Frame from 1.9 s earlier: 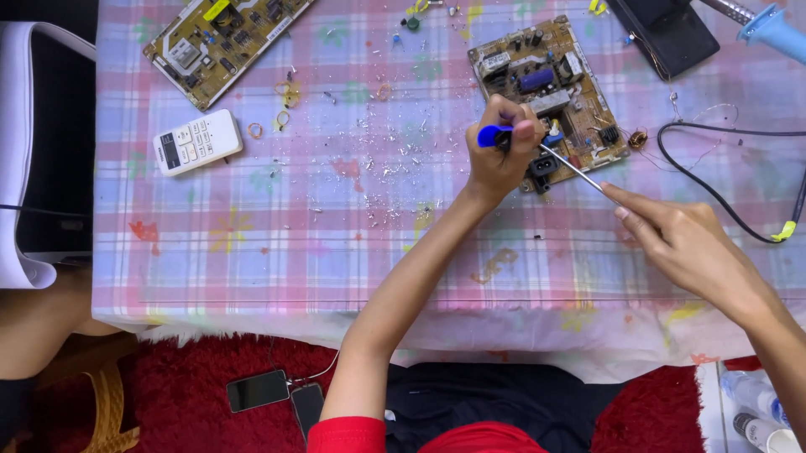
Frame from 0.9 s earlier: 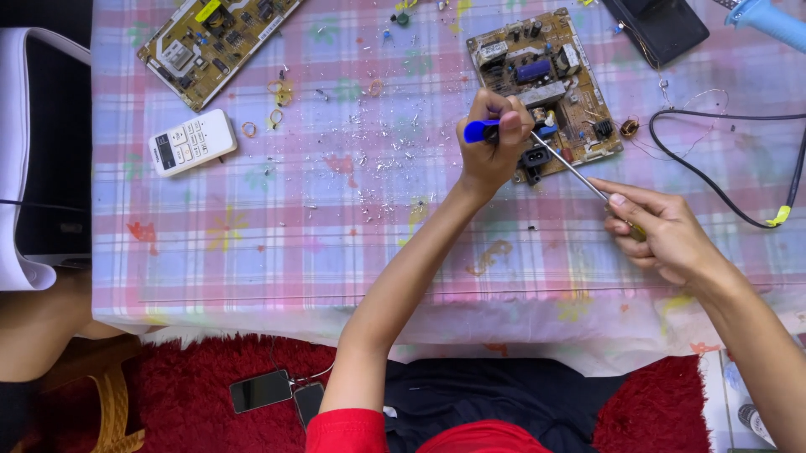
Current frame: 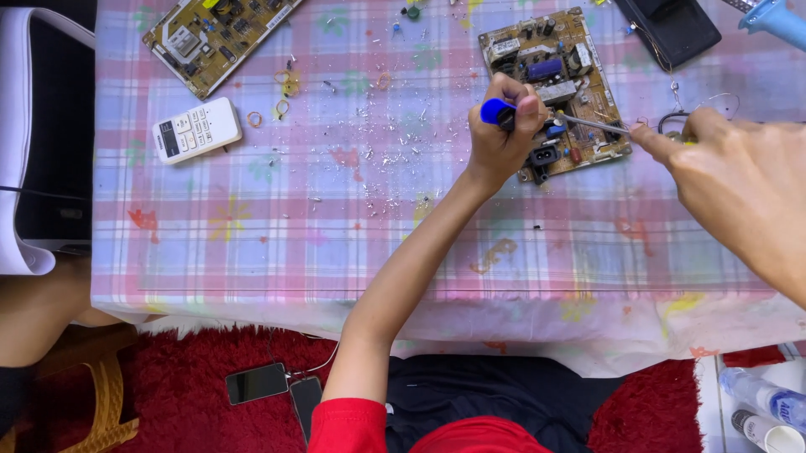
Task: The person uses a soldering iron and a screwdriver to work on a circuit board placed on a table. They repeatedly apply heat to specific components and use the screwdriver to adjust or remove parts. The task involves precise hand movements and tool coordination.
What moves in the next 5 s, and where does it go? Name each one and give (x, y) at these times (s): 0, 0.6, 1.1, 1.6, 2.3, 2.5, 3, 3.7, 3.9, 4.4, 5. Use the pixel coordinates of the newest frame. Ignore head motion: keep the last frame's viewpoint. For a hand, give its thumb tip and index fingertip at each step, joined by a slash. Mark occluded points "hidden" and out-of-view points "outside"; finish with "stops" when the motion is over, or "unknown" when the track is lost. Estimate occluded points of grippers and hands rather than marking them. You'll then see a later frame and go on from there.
blue desoldering pump: (499, 115) (508, 115) (519, 125) (510, 108) (475, 117) (494, 122) (489, 121) (494, 114) (489, 113) stops
yellow-handled screwdriver: (626, 132) (627, 110) (613, 99) (596, 88) (645, 100) (645, 92) (618, 53) (631, 72) (634, 78) (607, 67) (589, 117)
circuit board with large blue capacitor: (554, 94) (554, 94) (554, 94) (554, 94) (563, 77) (563, 48) stops
left hand: (534, 101)/(524, 113) (537, 103)/(532, 110) (548, 107)/(535, 116) (529, 109)/(520, 108) (509, 107)/(505, 109) (528, 115)/(522, 117) (520, 109)/(512, 106) (521, 107)/(509, 103) (521, 104)/(505, 115) (521, 101)/(505, 113) (514, 101)/(507, 96)
right hand: (703, 151)/(640, 122) (668, 123)/(644, 107) (623, 96)/(614, 120) (640, 72)/(636, 91) (660, 98)/(653, 94) (672, 90)/(656, 84) (678, 39)/(643, 46) (689, 56)/(635, 78) (673, 67)/(641, 80) (641, 56)/(619, 53) (651, 122)/(636, 141)

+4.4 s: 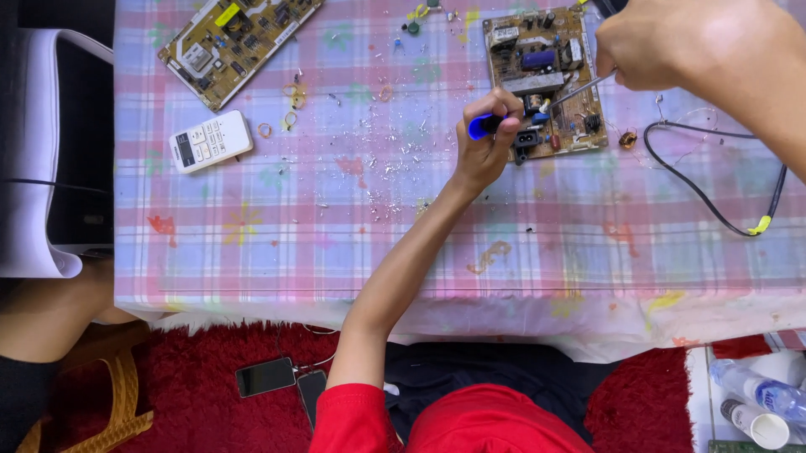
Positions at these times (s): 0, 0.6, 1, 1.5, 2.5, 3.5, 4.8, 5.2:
blue desoldering pump: (485, 126) (482, 124) (497, 122) (489, 117) (503, 125) (500, 137) (499, 144) (496, 145)
yellow-handled screwdriver: (596, 81) (577, 129) (562, 158) (569, 167) (560, 152) (568, 169) (575, 178) (574, 180)
left hand: (513, 119)/(500, 127) (507, 119)/(501, 114) (522, 117)/(515, 102) (514, 113)/(507, 102) (525, 118)/(515, 110) (522, 128)/(509, 119) (523, 132)/(516, 131) (522, 135)/(514, 130)
right hand: (626, 71)/(607, 67) (632, 136)/(620, 151) (598, 201)/(575, 157) (584, 180)/(568, 164) (587, 198)/(575, 154) (579, 201)/(574, 169) (591, 221)/(581, 182) (583, 210)/(580, 182)

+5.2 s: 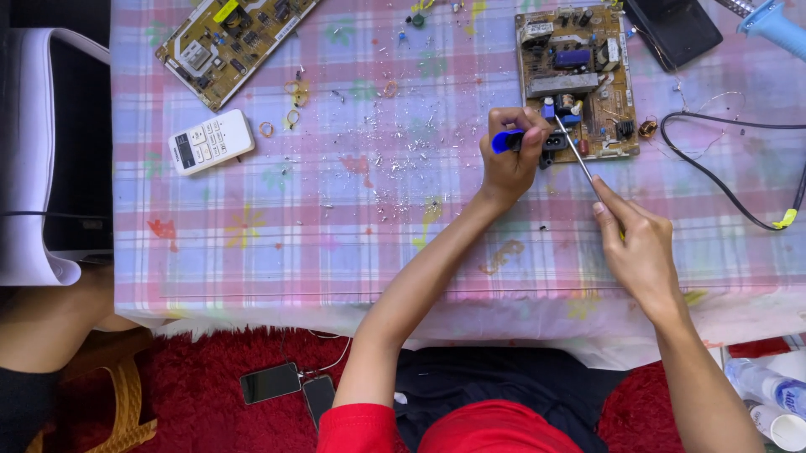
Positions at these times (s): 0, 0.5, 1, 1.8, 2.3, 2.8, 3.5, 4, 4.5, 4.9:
blue desoldering pump: (508, 141) (511, 135) (511, 135) (524, 135) (521, 135) (536, 145) (518, 127) (514, 124) (514, 127) (507, 122)
yellow-handled screwdriver: (589, 176) (664, 142) (661, 103) (648, 89) (632, 89) (631, 77) (630, 64) (667, 70) (671, 83) (669, 87)
left hand: (536, 130)/(526, 125) (541, 129)/(531, 126) (541, 127)/(531, 126) (549, 129)/(539, 123) (548, 126)/(535, 121) (560, 137)/(548, 127) (544, 119)/(537, 116) (541, 113)/(534, 115) (542, 115)/(535, 118) (534, 111)/(530, 116)
right hand: (599, 208)/(595, 178) (689, 173)/(688, 146) (727, 108)/(678, 92) (712, 96)/(670, 83) (717, 89)/(701, 112) (633, 81)/(615, 101) (688, 34)/(650, 47) (697, 75)/(680, 61) (684, 90)/(680, 75) (684, 89)/(702, 75)

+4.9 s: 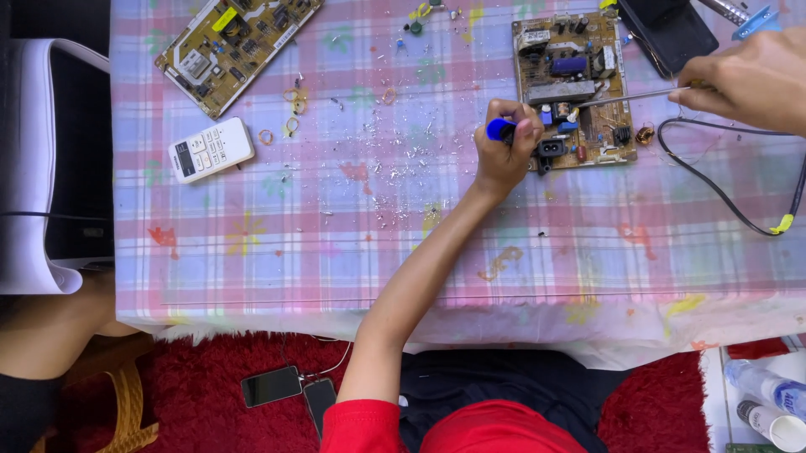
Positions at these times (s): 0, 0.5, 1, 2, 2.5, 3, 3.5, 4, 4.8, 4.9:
blue desoldering pump: (501, 130) (508, 134) (505, 131) (509, 134) (514, 135) (537, 161) (501, 141) (479, 124) (425, 107) (431, 111)
yellow-handled screwdriver: (662, 93) (656, 104) (657, 81) (655, 110) (652, 135) (647, 128) (607, 65) (658, 74) (630, 98) (598, 92)
circuit board with large blue capacitor: (574, 91) (574, 91) (574, 91) (574, 91) (588, 112) (588, 113) (558, 111) (556, 115) (536, 120) (536, 120)
left hand: (528, 120)/(524, 124) (533, 123)/(528, 125) (529, 121)/(526, 125) (533, 124)/(527, 126) (540, 130)/(534, 129) (557, 157)/(545, 148) (516, 133)/(504, 127) (498, 121)/(500, 119) (450, 93)/(446, 108) (460, 96)/(452, 109)
right hand: (677, 96)/(695, 81) (672, 99)/(690, 116) (680, 74)/(698, 75) (673, 108)/(698, 120) (667, 131)/(695, 157) (656, 130)/(674, 148) (616, 81)/(656, 76) (693, 66)/(710, 85) (652, 97)/(668, 119) (609, 90)/(633, 103)

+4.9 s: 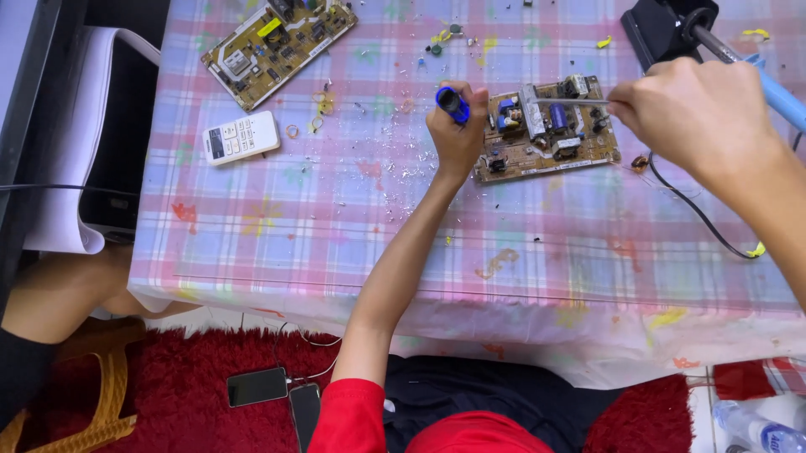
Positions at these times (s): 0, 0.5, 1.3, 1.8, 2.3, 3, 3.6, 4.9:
blue desoldering pump: (455, 106) (481, 115) (472, 106) (476, 106) (477, 104) (479, 102) (479, 102) (464, 98)
yellow-handled screwdriver: (602, 102) (551, 106) (544, 124) (562, 133) (559, 116) (576, 117) (595, 109) (565, 136)
left hand: (481, 92)/(473, 106) (509, 106)/(496, 115) (499, 101)/(494, 111) (504, 101)/(496, 110) (504, 98)/(498, 109) (505, 96)/(496, 108) (507, 95)/(497, 106) (488, 89)/(489, 101)
right hand: (612, 100)/(632, 113) (605, 98)/(595, 117) (604, 140)/(589, 158) (619, 154)/(606, 164) (615, 130)/(608, 147) (580, 108)/(589, 125) (598, 99)/(598, 120) (616, 151)/(608, 154)

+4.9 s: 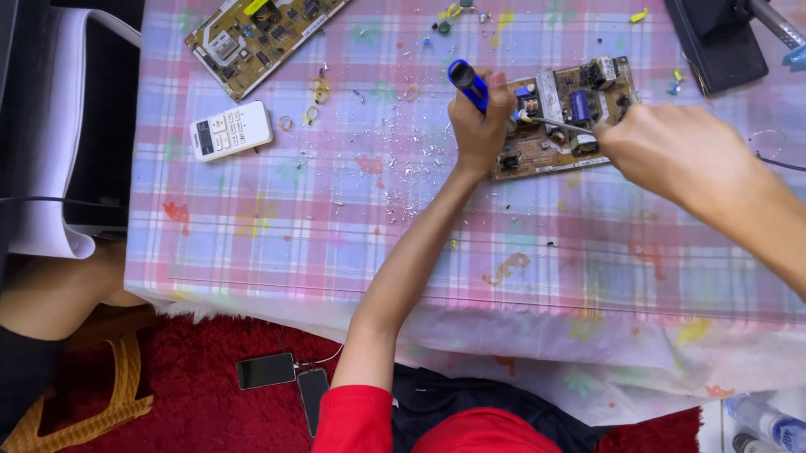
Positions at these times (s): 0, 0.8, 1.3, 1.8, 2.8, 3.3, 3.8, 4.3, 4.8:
blue desoldering pump: (472, 88) (460, 84) (460, 83) (458, 84) (461, 85) (459, 84) (459, 91) (453, 92) (452, 89)
yellow-handled screwdriver: (587, 131) (611, 114) (612, 106) (601, 107) (582, 91) (553, 113) (532, 133) (538, 146) (576, 125)
left hand: (500, 80)/(501, 92) (493, 75)/(489, 90) (493, 76)/(491, 91) (490, 78)/(488, 89) (494, 77)/(492, 90) (490, 73)/(486, 91) (491, 80)/(485, 98) (487, 81)/(482, 97) (486, 78)/(481, 93)
right hand: (645, 150)/(635, 151) (616, 126)/(622, 113) (620, 121)/(624, 105) (607, 123)/(612, 98) (604, 105)/(623, 94) (607, 110)/(593, 119) (549, 177)/(552, 138) (572, 191)/(557, 148) (589, 134)/(598, 139)

